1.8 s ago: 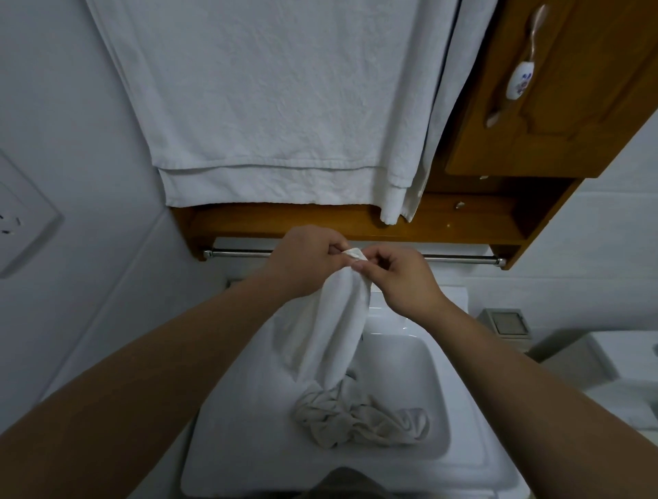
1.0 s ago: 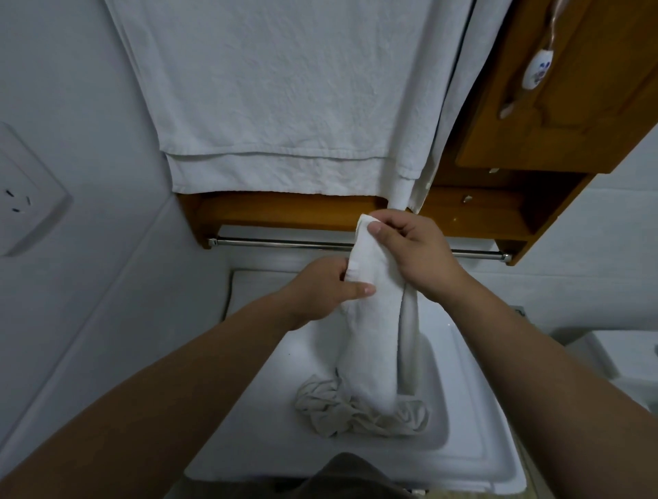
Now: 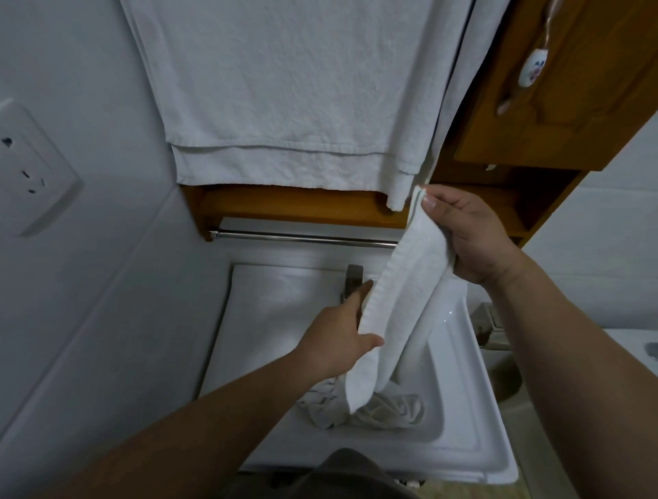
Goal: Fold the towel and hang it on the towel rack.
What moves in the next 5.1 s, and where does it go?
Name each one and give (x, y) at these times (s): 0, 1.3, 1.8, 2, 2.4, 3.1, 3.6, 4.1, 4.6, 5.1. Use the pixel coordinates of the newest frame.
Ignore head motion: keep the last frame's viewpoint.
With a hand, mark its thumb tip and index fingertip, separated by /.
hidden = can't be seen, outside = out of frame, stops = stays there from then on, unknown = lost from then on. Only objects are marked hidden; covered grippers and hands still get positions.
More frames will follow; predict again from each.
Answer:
white hand towel: (403, 298) (390, 280) (344, 354) (343, 356) (348, 347) (350, 329) (346, 344) (354, 324) (353, 299) (327, 298)
left hand: (385, 336)/(374, 282) (307, 289)/(303, 288) (317, 305)/(310, 303) (322, 306)/(317, 303) (325, 305)/(321, 308) (331, 306)/(317, 303) (339, 307)/(329, 301) (289, 263)/(286, 259) (263, 243)/(267, 246) (255, 230)/(259, 233)
right hand: (421, 199)/(402, 200) (472, 219)/(461, 222) (347, 305)/(351, 294) (329, 325)/(325, 308) (335, 318)/(331, 315) (370, 304)/(376, 304) (374, 303)/(379, 305) (424, 254)/(413, 267) (436, 271)/(433, 264) (419, 314)/(419, 288)

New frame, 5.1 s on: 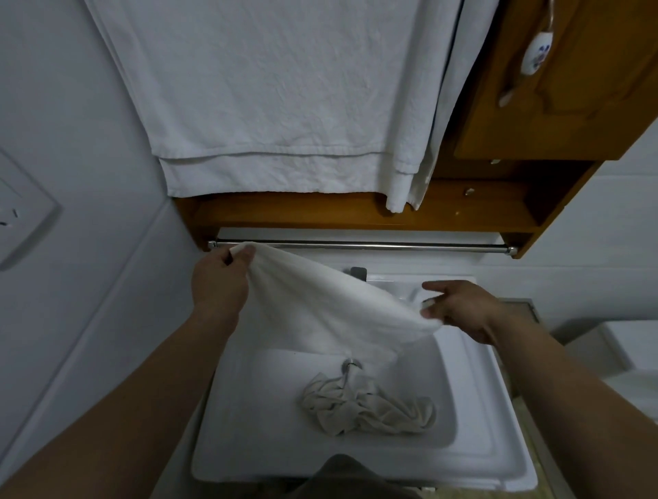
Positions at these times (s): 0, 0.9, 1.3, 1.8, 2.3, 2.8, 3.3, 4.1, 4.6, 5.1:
white hand towel: (327, 309) (338, 302) (344, 308) (333, 334) (329, 321) (331, 347) (335, 327) (348, 332) (370, 350) (347, 348)
left hand: (248, 243)/(252, 246) (260, 262)/(253, 261) (276, 262)/(271, 272) (331, 258)/(333, 257) (335, 274)/(342, 260) (336, 267)/(353, 275) (330, 258)/(349, 268) (334, 285)/(336, 276) (339, 278)/(334, 279) (332, 292)/(334, 296)
right hand: (425, 321)/(424, 292) (436, 259)/(435, 259) (420, 255)/(418, 250) (357, 261)/(338, 257) (333, 263)/(328, 256) (338, 271)/(347, 272) (336, 267)/(349, 274) (359, 281)/(354, 277) (353, 282)/(351, 285) (374, 310)/(376, 316)

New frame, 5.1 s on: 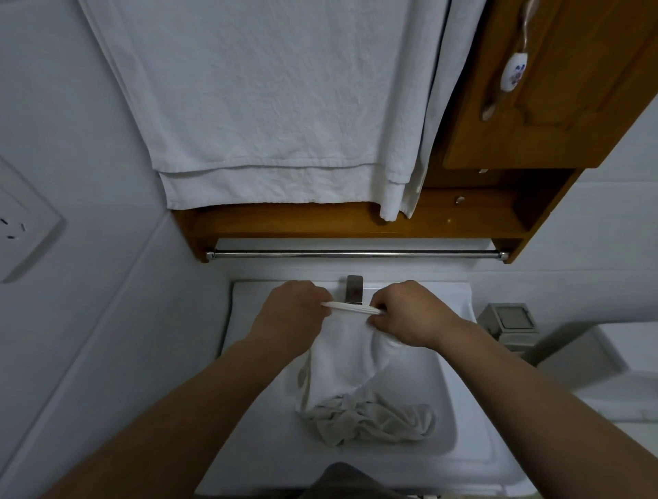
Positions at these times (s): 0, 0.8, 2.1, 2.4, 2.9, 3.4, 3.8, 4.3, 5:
white hand towel: (344, 353) (360, 338) (380, 292) (402, 305) (423, 309) (437, 287) (432, 283) (433, 286) (431, 290)
left hand: (329, 298)/(331, 302) (320, 282)/(322, 279) (350, 241)/(344, 241) (376, 245)/(372, 240) (421, 257)/(416, 256) (412, 269)/(417, 262) (413, 259)/(407, 261) (405, 247)/(383, 257) (407, 247)/(385, 256)
right hand: (370, 315)/(372, 321) (381, 295)/(371, 289) (415, 252)/(411, 251) (443, 249)/(440, 244) (484, 267)/(477, 270) (481, 258)/(476, 244) (450, 261)/(461, 239) (452, 242)/(460, 258) (419, 237)/(424, 248)

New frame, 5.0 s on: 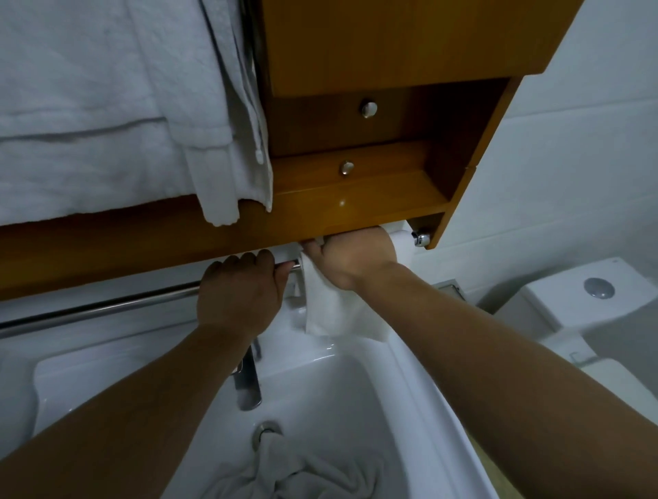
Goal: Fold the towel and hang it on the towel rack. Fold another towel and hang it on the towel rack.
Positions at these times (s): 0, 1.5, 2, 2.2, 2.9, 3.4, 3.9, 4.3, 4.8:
white hand towel: (295, 473) (295, 473) (295, 473) (295, 473) outside outside outside outside outside
left hand: (285, 256)/(256, 277) (282, 301)/(264, 260) (236, 471)/(220, 451) (241, 497)/(222, 470) (248, 470)/(241, 464) (197, 485)/(197, 487) (47, 481)/(59, 486) outside/(5, 495) outside/(11, 442)
right hand: (299, 238)/(317, 249) (353, 232)/(369, 251) (325, 412)/(323, 394) (312, 452)/(308, 433) (268, 464)/(261, 447) (271, 469)/(265, 462) (235, 434)/(213, 432) (155, 431)/(142, 446) (14, 476)/outside

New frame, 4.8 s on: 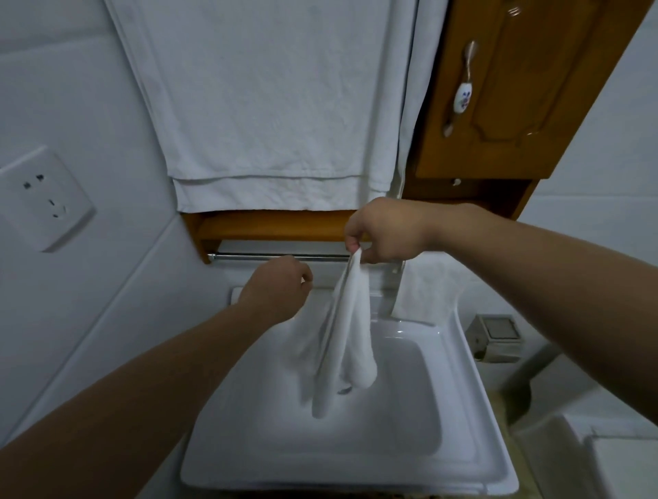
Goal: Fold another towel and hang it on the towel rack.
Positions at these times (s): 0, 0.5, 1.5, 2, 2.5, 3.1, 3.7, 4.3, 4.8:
white hand towel: (341, 334) (360, 313) (320, 282) (340, 291) (346, 268) (340, 297) (341, 320) (345, 290) (376, 279)
left hand: (311, 276)/(310, 276) (369, 281)/(370, 261) (335, 181)/(343, 199) (363, 194)/(364, 202) (340, 172)/(339, 179) (296, 191)/(294, 202) (325, 224)/(322, 234) (358, 240)/(348, 249) (345, 270)/(342, 272)
right hand: (358, 257)/(355, 255) (368, 236)/(359, 237) (395, 260)/(395, 245) (362, 211)/(359, 201) (402, 255)/(403, 239) (417, 310)/(421, 310) (363, 268)/(363, 252) (359, 234)/(360, 246) (395, 211)/(392, 227)

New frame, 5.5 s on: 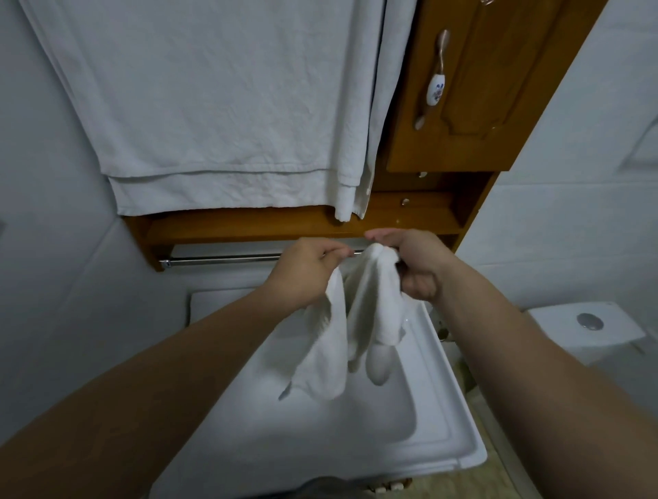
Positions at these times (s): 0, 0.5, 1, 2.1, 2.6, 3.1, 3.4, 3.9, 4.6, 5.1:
white hand towel: (352, 317) (346, 322) (347, 338) (324, 307) (324, 295) (312, 304) (320, 315) (336, 335) (351, 292) (322, 315)
left hand: (344, 247)/(355, 249) (357, 265)/(362, 256) (358, 286)/(353, 285) (342, 241)/(331, 249) (313, 238)/(299, 251) (314, 243)/(299, 254) (319, 246)/(298, 218) (363, 225)/(361, 189) (322, 211)/(335, 221) (347, 211)/(350, 222)
right hand: (380, 245)/(366, 240) (366, 262)/(352, 241) (354, 274)/(346, 248) (363, 258)/(364, 247) (372, 288)/(361, 259) (362, 285)/(339, 265) (371, 242)/(363, 236) (340, 270)/(333, 270) (357, 252)/(348, 249) (350, 235)/(345, 229)

